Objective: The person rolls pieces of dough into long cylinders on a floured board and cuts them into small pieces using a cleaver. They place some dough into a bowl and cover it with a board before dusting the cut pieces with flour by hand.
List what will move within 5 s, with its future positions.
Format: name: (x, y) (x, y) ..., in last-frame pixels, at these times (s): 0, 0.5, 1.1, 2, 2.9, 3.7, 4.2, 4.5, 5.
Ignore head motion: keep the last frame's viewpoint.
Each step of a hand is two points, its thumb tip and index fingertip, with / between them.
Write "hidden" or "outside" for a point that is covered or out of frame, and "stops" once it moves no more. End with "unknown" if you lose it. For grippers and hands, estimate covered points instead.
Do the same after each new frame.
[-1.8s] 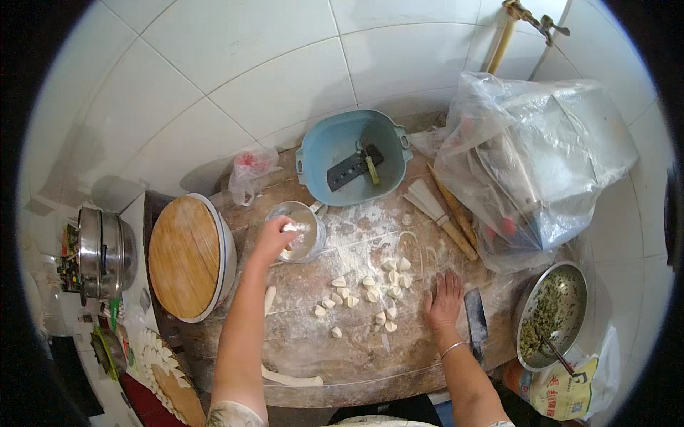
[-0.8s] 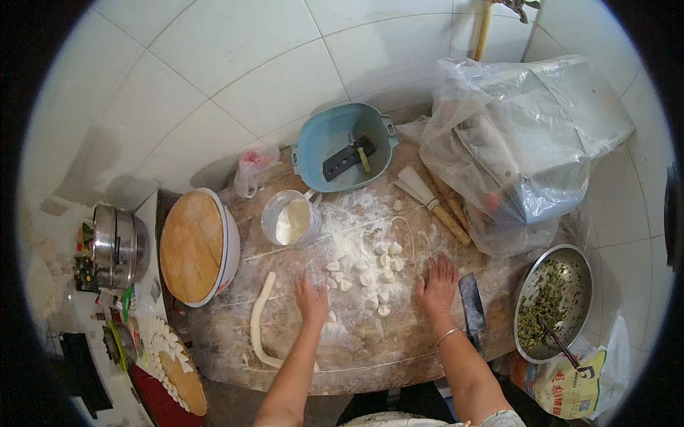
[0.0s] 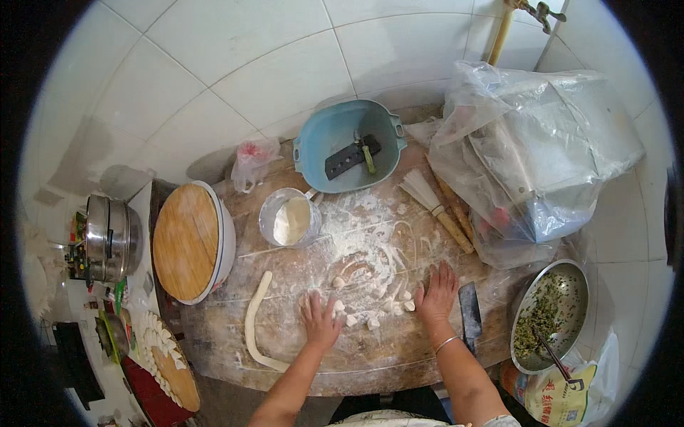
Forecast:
bunch of small dough pieces: (373, 309) (361, 259) (371, 263) (362, 263) (357, 261) (370, 271) (380, 263) (380, 265) (388, 269)
left hand: (343, 320)/(333, 298) (365, 332)/(361, 309) (360, 255)/(355, 238) (296, 223)/(299, 215) (357, 317)/(358, 294) (345, 312)/(344, 291) (402, 318)/(405, 291) (345, 294)/(339, 272) (360, 280)/(360, 259)
right hand: (421, 287)/(434, 266) (416, 283)/(430, 262) (428, 297)/(445, 278) stops

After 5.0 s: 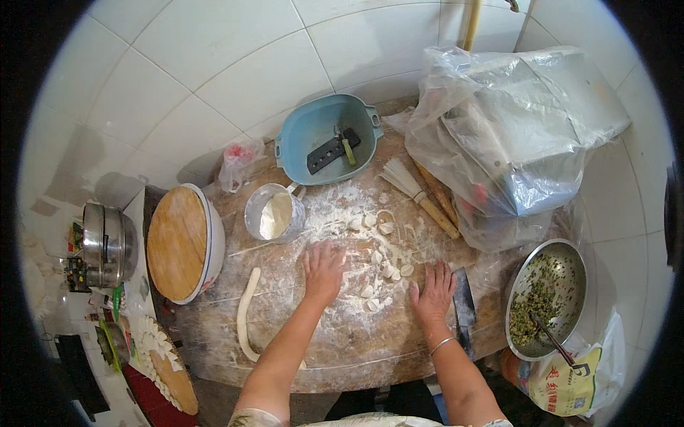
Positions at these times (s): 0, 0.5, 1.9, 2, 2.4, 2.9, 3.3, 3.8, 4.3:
long dough rope: (242, 331) (242, 331) (242, 331) (242, 331) (240, 340) (312, 347) (331, 339) (309, 361) (313, 359)
bunch of small dough pieces: (375, 259) (353, 251) (340, 245) stops
left hand: (348, 273)/(347, 252) (378, 278)/(383, 259) (339, 329)/(332, 308) (347, 305)/(342, 283) (300, 369)/(297, 351) (377, 353)/(377, 340) (327, 346)/(327, 331) (297, 359)/(294, 349) (356, 352)/(348, 331)
right hand: (414, 287)/(430, 265) (414, 286)/(430, 265) (384, 323)/(390, 297) (371, 297)/(374, 270) (402, 317)/(404, 300) (411, 319)/(420, 304) (432, 318)/(438, 306) (378, 368)/(385, 343) (364, 352)/(363, 331)

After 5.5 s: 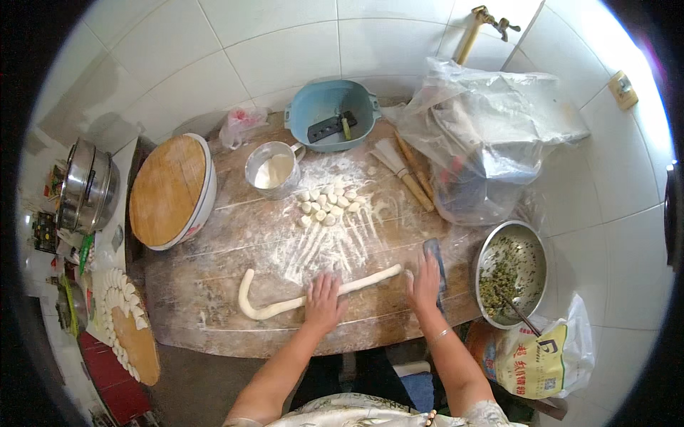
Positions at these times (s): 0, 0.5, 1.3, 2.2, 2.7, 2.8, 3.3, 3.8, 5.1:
long dough rope: (305, 301) (309, 321) (302, 296) (302, 296) (300, 297) (300, 297) (298, 299) (292, 301) (281, 301)
cleaver: (438, 267) (438, 267) (438, 267) (429, 274) (392, 278) (390, 278) (395, 271) (382, 282) (366, 291)
left hand: (345, 300)/(337, 277) (341, 340)/(332, 314) (284, 301)/(272, 278) (366, 271)/(364, 259) (365, 274)/(362, 263) (364, 274)/(362, 263) (358, 288)/(366, 277) (357, 291)/(360, 275) (342, 297)/(343, 287)
right hand: (408, 275)/(422, 254) (374, 315)/(383, 290) (382, 259)/(390, 237) (427, 307)/(434, 310) (400, 310)/(409, 307) (399, 310)/(408, 307) (398, 305)/(406, 303) (389, 313)/(399, 313) (373, 318)/(383, 317)

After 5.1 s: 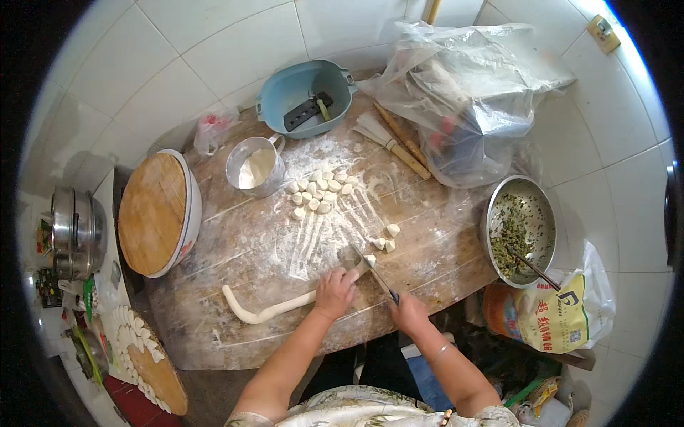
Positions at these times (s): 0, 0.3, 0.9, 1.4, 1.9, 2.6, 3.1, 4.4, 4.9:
long dough rope: (291, 304) (287, 307) (279, 311) (276, 311) (271, 314) (268, 314) (265, 316) (260, 320) (259, 319)
cleaver: (375, 274) (376, 265) (367, 270) (354, 272) (339, 270) (341, 278) (324, 277) (315, 282) (308, 289)
left hand: (352, 286)/(351, 275) (347, 278)/(343, 269) (343, 292)/(346, 278) (336, 289)/(329, 279) (326, 296)/(322, 284) (319, 294)/(312, 285) (310, 303)/(308, 292) (299, 311)/(297, 300) (295, 307)/(289, 298)
right hand: (388, 301)/(398, 297) (388, 299)/(397, 296) (380, 305)/(390, 302) (369, 305)/(378, 303) (357, 303)/(368, 300) (356, 309)/(365, 307) (344, 307)/(352, 305) (328, 312)/(338, 309) (329, 318)/(336, 313)

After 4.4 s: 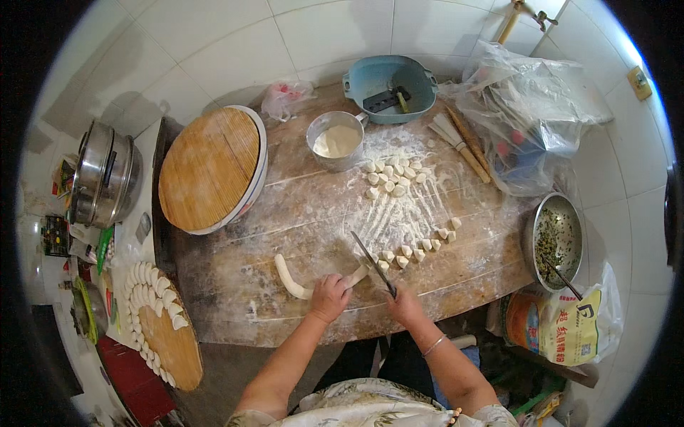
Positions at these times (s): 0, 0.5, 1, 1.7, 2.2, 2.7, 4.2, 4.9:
long dough rope: (310, 295) (308, 294) (303, 293) (300, 293) (303, 294) (303, 294) (378, 288) (396, 278)
cleaver: (373, 263) (361, 269) (345, 265) (339, 274) (435, 249) (495, 232) stops
left hand: (350, 290)/(350, 279) (345, 286)/(341, 277) (340, 287)/(335, 276) (337, 296)/(333, 282) (376, 294)/(374, 277) (399, 278)/(404, 266) (383, 305)/(379, 284) (410, 285)/(404, 262)
right hand: (382, 294)/(390, 293) (379, 301)/(386, 297) (369, 297)/(377, 295) (368, 300)/(375, 296) (432, 281)/(438, 279) (486, 265)/(494, 265) (399, 300)/(398, 277) (415, 292)/(416, 266)

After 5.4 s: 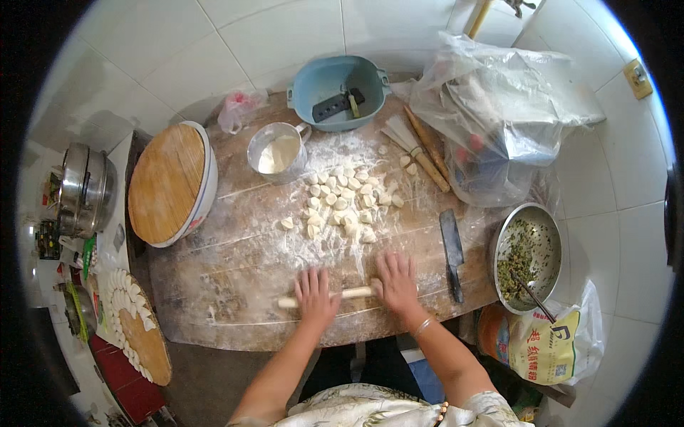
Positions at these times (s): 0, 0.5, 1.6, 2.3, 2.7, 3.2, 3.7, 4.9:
long dough rope: (342, 295) (345, 285) (341, 283) (337, 282) (336, 284) (330, 288) (324, 287) (314, 288)
cleaver: (452, 248) (452, 248) (450, 242) (405, 278) (399, 269) (393, 284) (387, 285) (373, 284)
left hand: (337, 297)/(321, 273) (321, 285)/(300, 262) (366, 285)/(368, 268) (371, 270)/(369, 260) (369, 283)/(374, 272) (367, 287)/(373, 278) (358, 282)/(356, 271) (341, 284)/(337, 274)
right hand: (376, 285)/(385, 259) (381, 258)/(395, 233) (447, 278)/(458, 270) (408, 312)/(417, 310) (401, 303)/(409, 300) (397, 317)/(406, 314) (391, 319)/(401, 313) (375, 317)/(384, 315)

